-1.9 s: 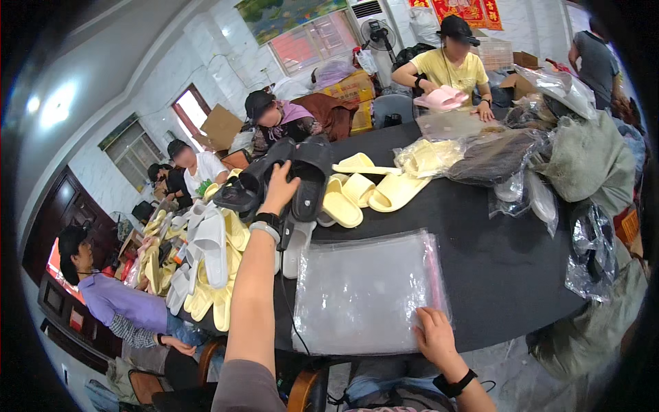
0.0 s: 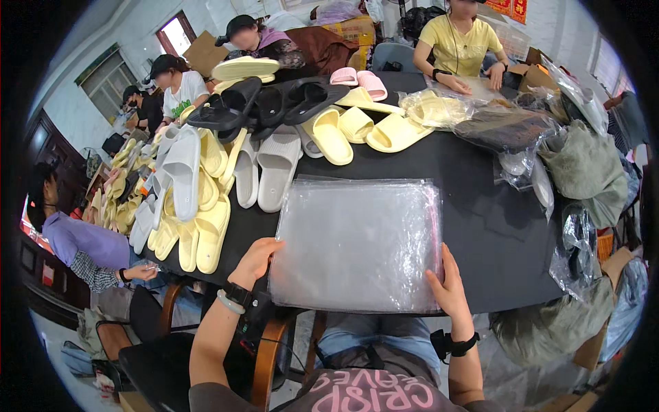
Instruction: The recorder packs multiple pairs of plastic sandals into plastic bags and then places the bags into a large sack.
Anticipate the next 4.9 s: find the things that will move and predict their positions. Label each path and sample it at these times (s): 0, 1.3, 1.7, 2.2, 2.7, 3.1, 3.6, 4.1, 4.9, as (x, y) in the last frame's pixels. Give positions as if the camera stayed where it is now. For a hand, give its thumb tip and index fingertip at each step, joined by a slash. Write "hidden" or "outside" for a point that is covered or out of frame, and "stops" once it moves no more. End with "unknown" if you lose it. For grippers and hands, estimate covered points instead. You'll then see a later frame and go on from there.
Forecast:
stack of clear plastic bags: (356, 245) (350, 290) (331, 276) (350, 230) (391, 172) (392, 180) (391, 193) (394, 207) (393, 210)
left hand: (283, 245)/(286, 241) (291, 306)/(297, 295) (273, 301)/(274, 285) (258, 246)/(258, 224) (304, 207)/(299, 187) (319, 216)/(310, 193) (316, 214)/(312, 190) (317, 229)/(314, 202) (318, 234)/(315, 216)
right hand: (428, 274)/(445, 245) (431, 280)/(446, 248) (428, 279)/(448, 244) (439, 248)/(430, 246) (482, 206)/(476, 215) (466, 221)/(464, 218) (469, 222)/(472, 214) (474, 243)/(479, 223) (468, 244)/(471, 234)

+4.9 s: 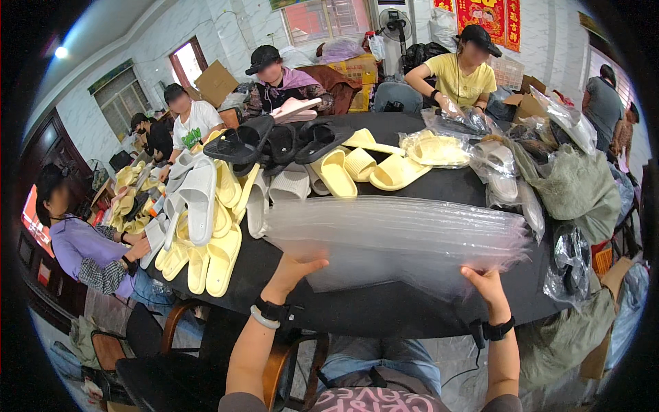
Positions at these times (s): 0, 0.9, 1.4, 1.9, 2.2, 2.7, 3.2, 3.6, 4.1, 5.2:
stack of clear plastic bags: (393, 242) (385, 276) stops
light gray sandal: (502, 185) (502, 185) (502, 185) (502, 185) (502, 185) (503, 189) (503, 184) (541, 195) (566, 199) (406, 291)
light gray sandal: (531, 208) (531, 208) (531, 208) (531, 208) (531, 208) (532, 205) (530, 203) (538, 218) (522, 228) (424, 248)
clear plastic bag: (517, 200) (517, 200) (517, 200) (517, 200) (517, 200) (517, 199) (514, 194) (529, 195) (531, 193) (389, 268)
left hand: (325, 264)/(322, 247) (321, 260)/(324, 263) (340, 298)/(340, 273) (397, 313)/(391, 287) unknown
right hand: (462, 270)/(465, 262) (448, 265)/(444, 267) (451, 263)/(444, 267) (446, 265)/(438, 266) (494, 221)/(500, 210) (515, 205)/(511, 191) (510, 202)/(512, 191) (563, 215)/(559, 215) (589, 251)/(579, 249) (471, 262)/(457, 262)

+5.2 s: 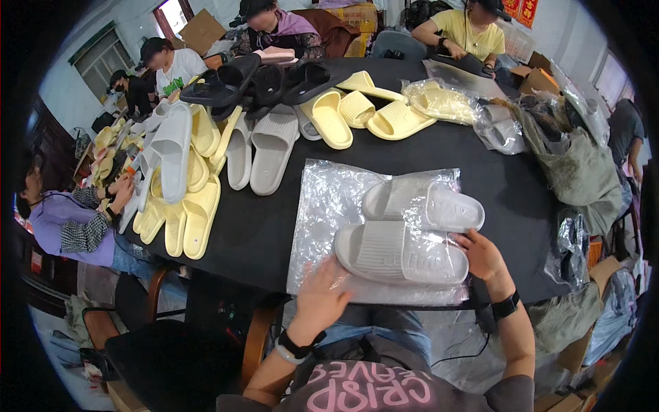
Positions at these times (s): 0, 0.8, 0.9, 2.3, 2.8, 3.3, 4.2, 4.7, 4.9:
light gray sandal: (402, 253) (403, 258) (400, 256) (508, 241) (364, 252) (365, 252) (266, 110) (267, 99) (267, 99)
light gray sandal: (423, 207) (425, 213) (423, 212) (539, 223) (412, 226) (408, 239) (306, 105) (340, 107) (340, 107)
left hand: (352, 294)/(347, 267) (342, 257)/(332, 232) (340, 258)/(328, 232) (347, 270)/(330, 236) (341, 272)/(328, 240) (349, 261)/(345, 234) (284, 95)/(281, 87) (379, 132)/(390, 119) (434, 348)/(455, 338)
right hand: (473, 229)/(457, 227) (480, 243)/(466, 240) (481, 242)/(478, 229) (526, 253)/(530, 239) (382, 239)/(391, 233) (443, 248)/(440, 236) (440, 253)/(433, 244) (437, 256)/(432, 248) (432, 253)/(427, 246)

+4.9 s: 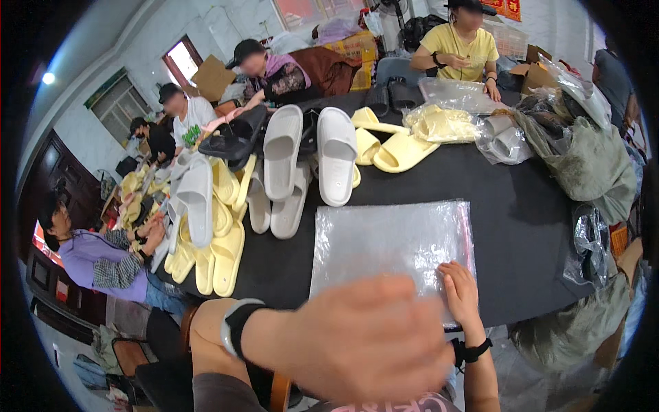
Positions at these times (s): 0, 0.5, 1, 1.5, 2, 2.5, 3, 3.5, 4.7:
light gray sandal: (336, 156) (336, 156) (342, 157) (305, 136) stops
pair of black sandals: (589, 245) (589, 245) (589, 245) (589, 245) (589, 245) (589, 245) (589, 245) (589, 245) (439, 226)
clear plastic bag: (588, 248) (588, 248) (588, 248) (588, 248) (588, 248) (588, 248) (588, 248) (588, 248) (458, 231)
left hand: (413, 365)/(433, 356) (391, 374)/(410, 364) (337, 199)/(346, 191) (293, 175)/(298, 159) (309, 195)/(303, 165) (336, 277)/(323, 252) (348, 293)/(340, 265) (389, 307)/(385, 282) (399, 307)/(392, 282)
right hand: (447, 277)/(443, 271) (447, 277)/(443, 272) (447, 280)/(444, 273) (447, 280)/(444, 273) (446, 281)/(443, 273) (441, 285)/(447, 267) (446, 290)/(454, 266) (525, 264)/(543, 243) (558, 272)/(536, 246)

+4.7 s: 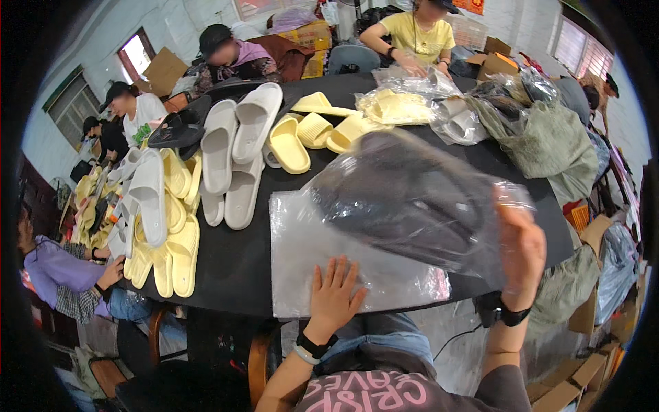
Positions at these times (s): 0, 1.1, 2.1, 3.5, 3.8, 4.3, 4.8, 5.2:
pair of black sandals: (404, 198) (335, 241) (335, 241) (327, 252) (352, 248) (476, 234) (338, 263) (359, 259)
clear plastic bag: (420, 204) (364, 238) (354, 250) (352, 248) (353, 247) (357, 248) hidden hidden
left hand: (364, 289)/(354, 264) (286, 301)/(281, 291) (284, 313)/(279, 300) (309, 276)/(295, 255) (308, 277)/(293, 255) (330, 284)/(310, 259) (323, 287)/(311, 265) (314, 287)/(301, 262)
right hand: (528, 238)/(502, 215) (430, 272)/(431, 251) (438, 284)/(441, 286) (354, 272)/(341, 261) (374, 258)/(364, 251) (493, 241)/(491, 235) (352, 279)/(347, 258) (395, 265)/(391, 249)

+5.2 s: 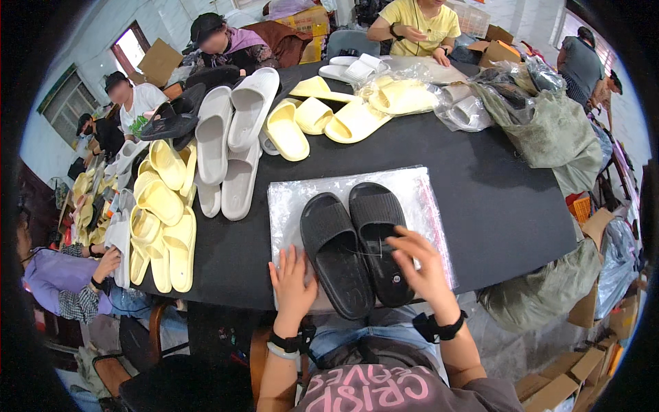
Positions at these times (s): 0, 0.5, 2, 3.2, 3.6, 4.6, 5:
pair of black sandals: (359, 249) (361, 247) (194, 101) stops
bagged pair of gray sandals: (463, 108) (463, 108) (463, 108) (463, 108) (464, 113) (418, 225) (413, 226)
left hand: (313, 278)/(299, 253) (368, 258)/(363, 236) (307, 216)/(297, 191) (356, 278)/(344, 251) stops
right hand: (398, 255)/(393, 239) (413, 259)/(416, 238) (403, 263)/(406, 241) (460, 152)/(457, 145) (462, 148)/(461, 142) (431, 307)/(414, 280) (426, 257)/(427, 228)

